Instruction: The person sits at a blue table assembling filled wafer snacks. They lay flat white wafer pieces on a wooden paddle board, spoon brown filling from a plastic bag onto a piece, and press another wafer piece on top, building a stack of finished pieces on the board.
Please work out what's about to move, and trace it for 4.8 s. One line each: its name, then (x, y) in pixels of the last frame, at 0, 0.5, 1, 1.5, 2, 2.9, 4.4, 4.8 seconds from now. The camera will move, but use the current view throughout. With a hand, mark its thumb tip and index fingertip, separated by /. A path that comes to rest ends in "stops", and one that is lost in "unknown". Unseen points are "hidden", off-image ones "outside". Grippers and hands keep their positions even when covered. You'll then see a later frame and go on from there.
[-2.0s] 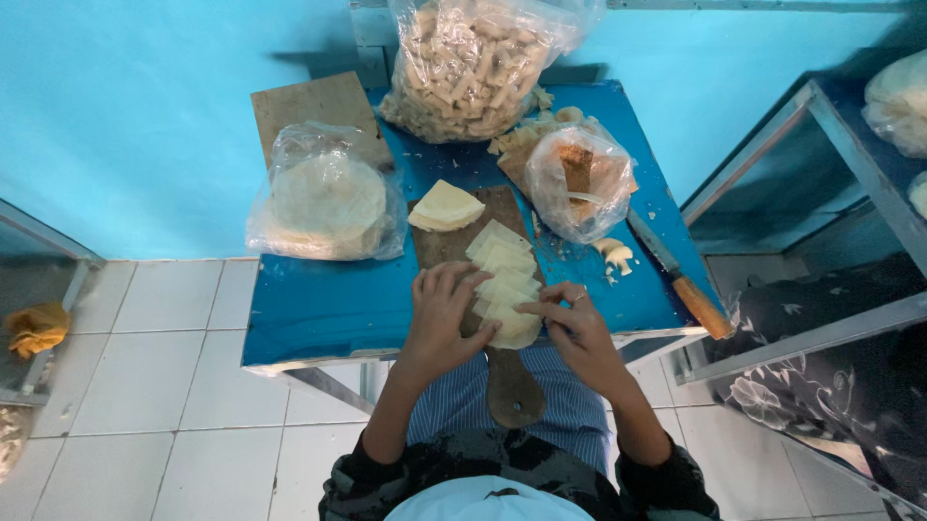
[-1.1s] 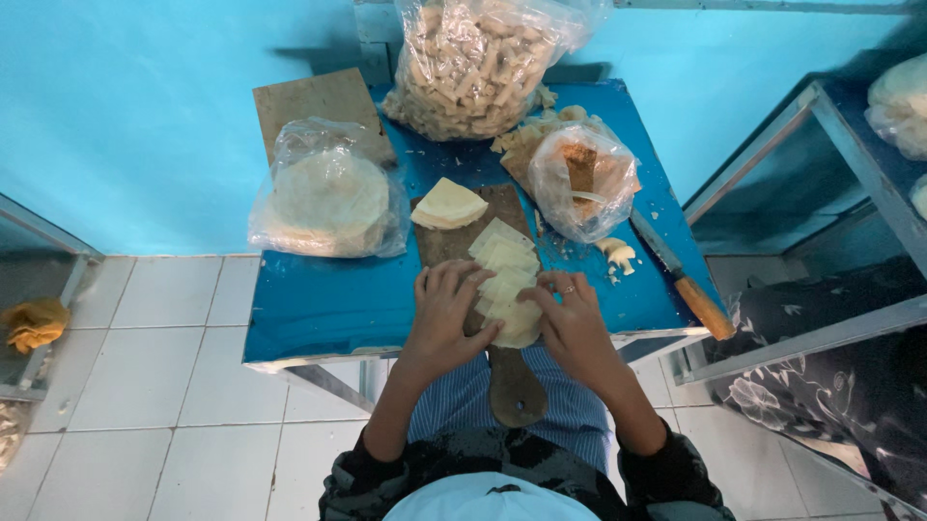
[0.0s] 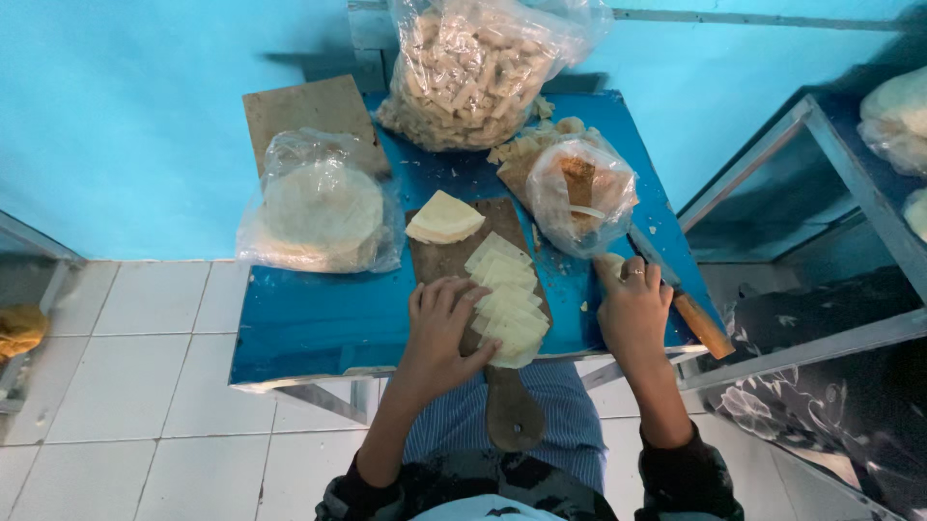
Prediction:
right hand: (617, 293)/(598, 258) (614, 287)/(603, 261) (540, 333)/(514, 306) (543, 312)/(513, 286) (534, 305)/(501, 278) (530, 275)/(501, 244) (526, 256)/(498, 235) (515, 240)/(507, 234)

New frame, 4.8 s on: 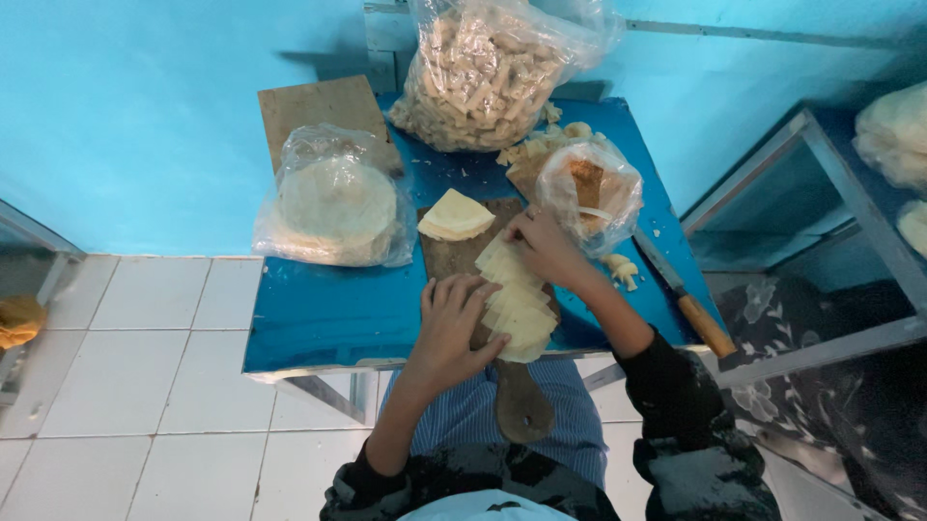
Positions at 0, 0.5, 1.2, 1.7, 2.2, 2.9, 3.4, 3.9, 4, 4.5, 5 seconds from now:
white plastic spoon: (592, 213) (592, 213) (585, 209) (588, 196) (606, 199) (608, 196) (556, 295) (537, 328) (534, 337) (524, 348) (614, 232)
thin pale wafer piece: (524, 342) (524, 342) (524, 342) (524, 342) (524, 342) (524, 342) (524, 342) (516, 354) stops
left hand: (505, 337)/(497, 285) (505, 338)/(497, 285) (505, 334)/(489, 280) (510, 333)/(493, 279) (486, 325)/(474, 291) (491, 353)/(496, 341) (491, 350)/(481, 336) (482, 350)/(471, 329) (475, 353)/(465, 327) (480, 349)/(464, 322) (482, 350)/(467, 319)
right hand: (519, 241)/(511, 236) (537, 256)/(512, 226) (594, 216)/(604, 186) (588, 197)/(587, 167) (635, 195)/(655, 177) (643, 193)/(665, 177) (593, 289)/(604, 261) (572, 327)/(584, 300) (567, 336)/(583, 307) (567, 361)/(576, 351) (644, 245)/(669, 230)

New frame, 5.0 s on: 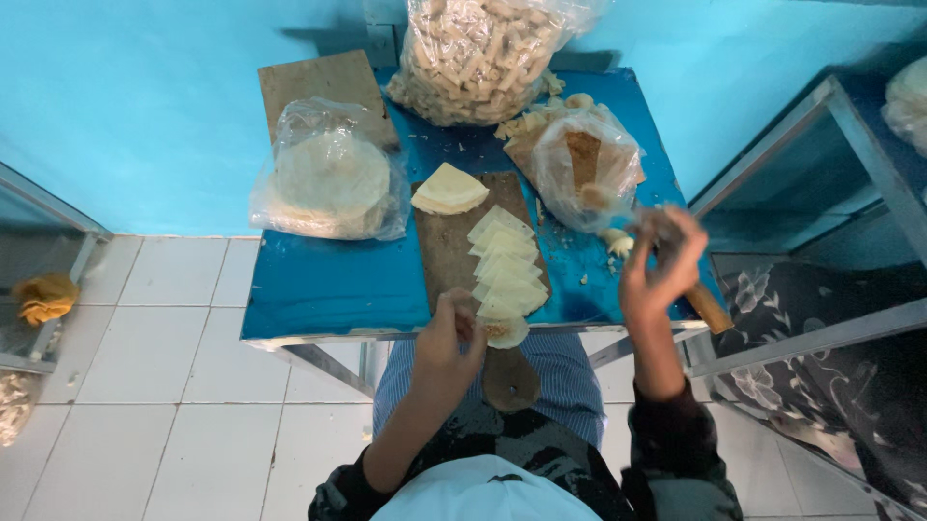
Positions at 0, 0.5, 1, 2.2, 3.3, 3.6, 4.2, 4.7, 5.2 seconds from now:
white plastic spoon: (614, 207) (584, 191) stops
thin pale wafer piece: (504, 331) (507, 332) (509, 328) (499, 322) (496, 313) (494, 310) (493, 305) (506, 285) (596, 248)
left hand: (481, 326)/(466, 295) (489, 328)/(485, 307) (490, 336)/(492, 329) (490, 341)/(488, 328) (482, 327)/(485, 315) (482, 320)/(484, 313) (482, 312)/(481, 307) (485, 301)/(476, 269) (487, 295)/(467, 253)
right hand: (645, 221)/(671, 205) (531, 331)/(555, 306) (515, 336)/(542, 301) (511, 347)/(519, 320) (510, 318)/(497, 273) (506, 323)/(501, 289) (511, 315)/(500, 293) (504, 289)/(528, 247) (584, 259)/(627, 223)

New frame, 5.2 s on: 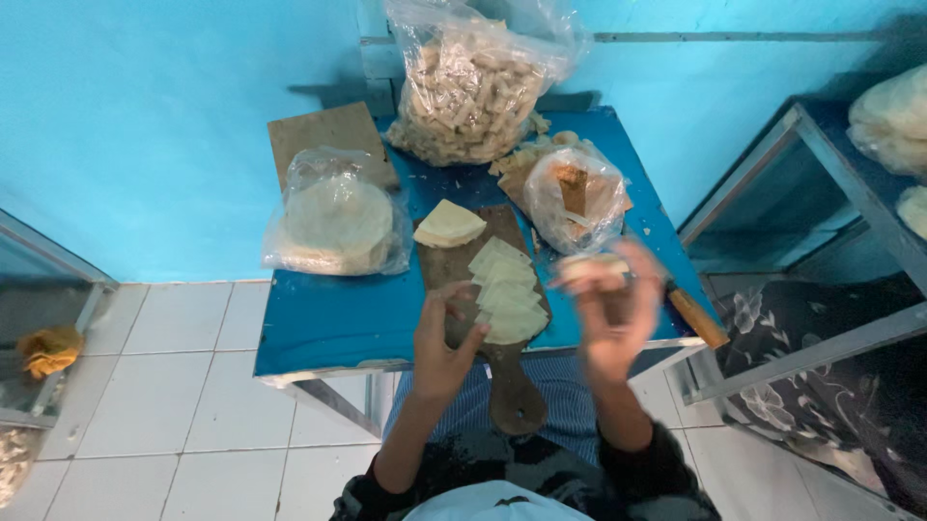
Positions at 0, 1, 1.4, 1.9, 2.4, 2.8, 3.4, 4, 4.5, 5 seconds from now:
white plastic spoon: (578, 220) (579, 219) (576, 203) (606, 203) (551, 305) (531, 316) (588, 256) (579, 217) stops
left hand: (490, 323)/(469, 283) (496, 339)/(476, 312) (497, 344)/(482, 335) (489, 335)/(485, 314) (486, 333)/(480, 307) (488, 335)/(475, 292) (490, 328)/(487, 288) (504, 331)/(500, 301) (507, 334)/(504, 328) (506, 333)/(505, 324)
right hand: (581, 283)/(619, 246) (583, 226)/(589, 206) (577, 205)/(577, 175) (647, 200)/(664, 180) (587, 299)/(594, 272) (583, 322)/(593, 300) (631, 280)/(656, 262) (531, 326)/(552, 298) (525, 327)/(538, 292) (519, 346)/(532, 300)

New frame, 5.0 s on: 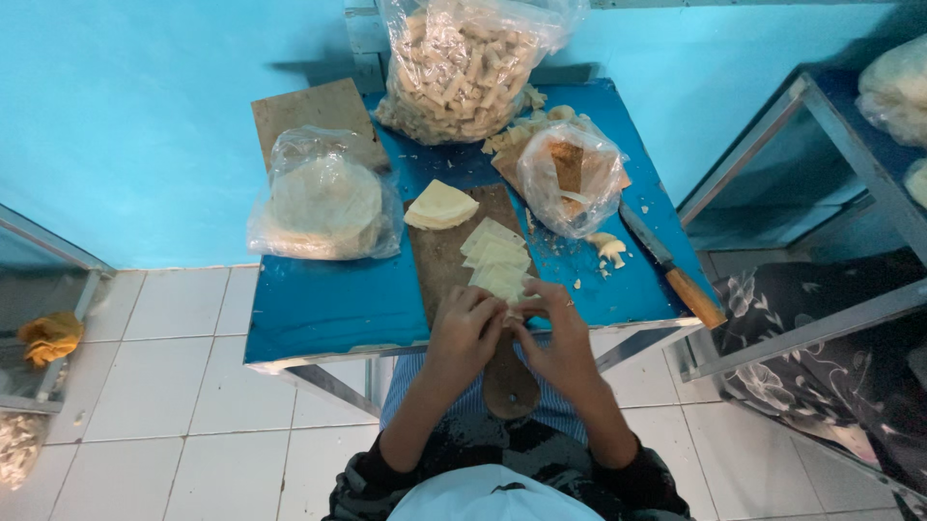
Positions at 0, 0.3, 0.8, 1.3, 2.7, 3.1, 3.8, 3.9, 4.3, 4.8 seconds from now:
thin pale wafer piece: (511, 313) (507, 310) (505, 306) (504, 305) (500, 293) (498, 289) (507, 266) (511, 278) (557, 250) hidden
left hand: (502, 315)/(501, 306) (506, 333)/(498, 314) (497, 307)/(497, 297) (493, 309)/(494, 303) (495, 298)/(490, 286) (489, 301)/(487, 294) (498, 293)/(483, 255) (505, 292)/(488, 253) (495, 295)/(466, 247) (481, 291)/(466, 263)
right hand: (515, 328)/(528, 283) (525, 319)/(521, 291) (516, 308)/(518, 273) (520, 312)/(510, 273) (515, 302)/(506, 271) (513, 301)/(508, 280) (517, 271)/(538, 224) (517, 283)/(529, 234) (547, 258)/(583, 213) (593, 82)/(601, 30)

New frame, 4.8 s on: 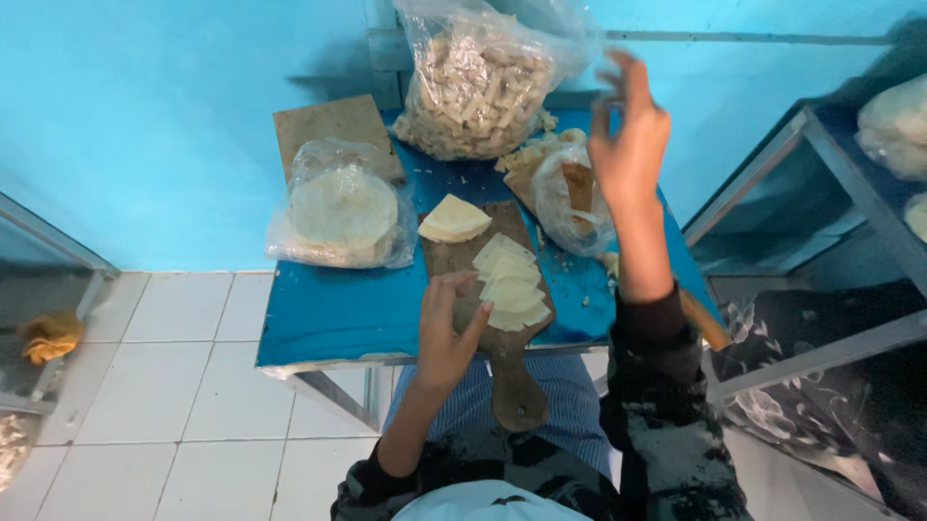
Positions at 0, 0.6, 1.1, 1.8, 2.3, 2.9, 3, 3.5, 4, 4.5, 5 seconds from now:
white plastic spoon: (585, 216) (582, 205) (586, 210) (603, 238) (533, 302) (547, 292) (583, 255) (585, 222) stops
left hand: (489, 305)/(474, 276) (494, 319)/(485, 312) (494, 322)/(482, 310) (484, 312)/(483, 295) (493, 308)/(484, 287) (493, 305)/(486, 288) (500, 308)/(495, 296) (495, 313)/(503, 300) (507, 321)/(507, 312) (508, 319)/(510, 312) (508, 330)/(510, 317)
right hand: (605, 107)/(614, 59) (582, 198)/(591, 181) (588, 212)/(588, 168) (642, 239)/(663, 213) (577, 309)/(594, 277) (592, 305)/(621, 272) (621, 274)/(657, 248) (546, 314)/(563, 281) (542, 311)/(550, 277) (527, 317)/(540, 289) (533, 331)/(532, 291)

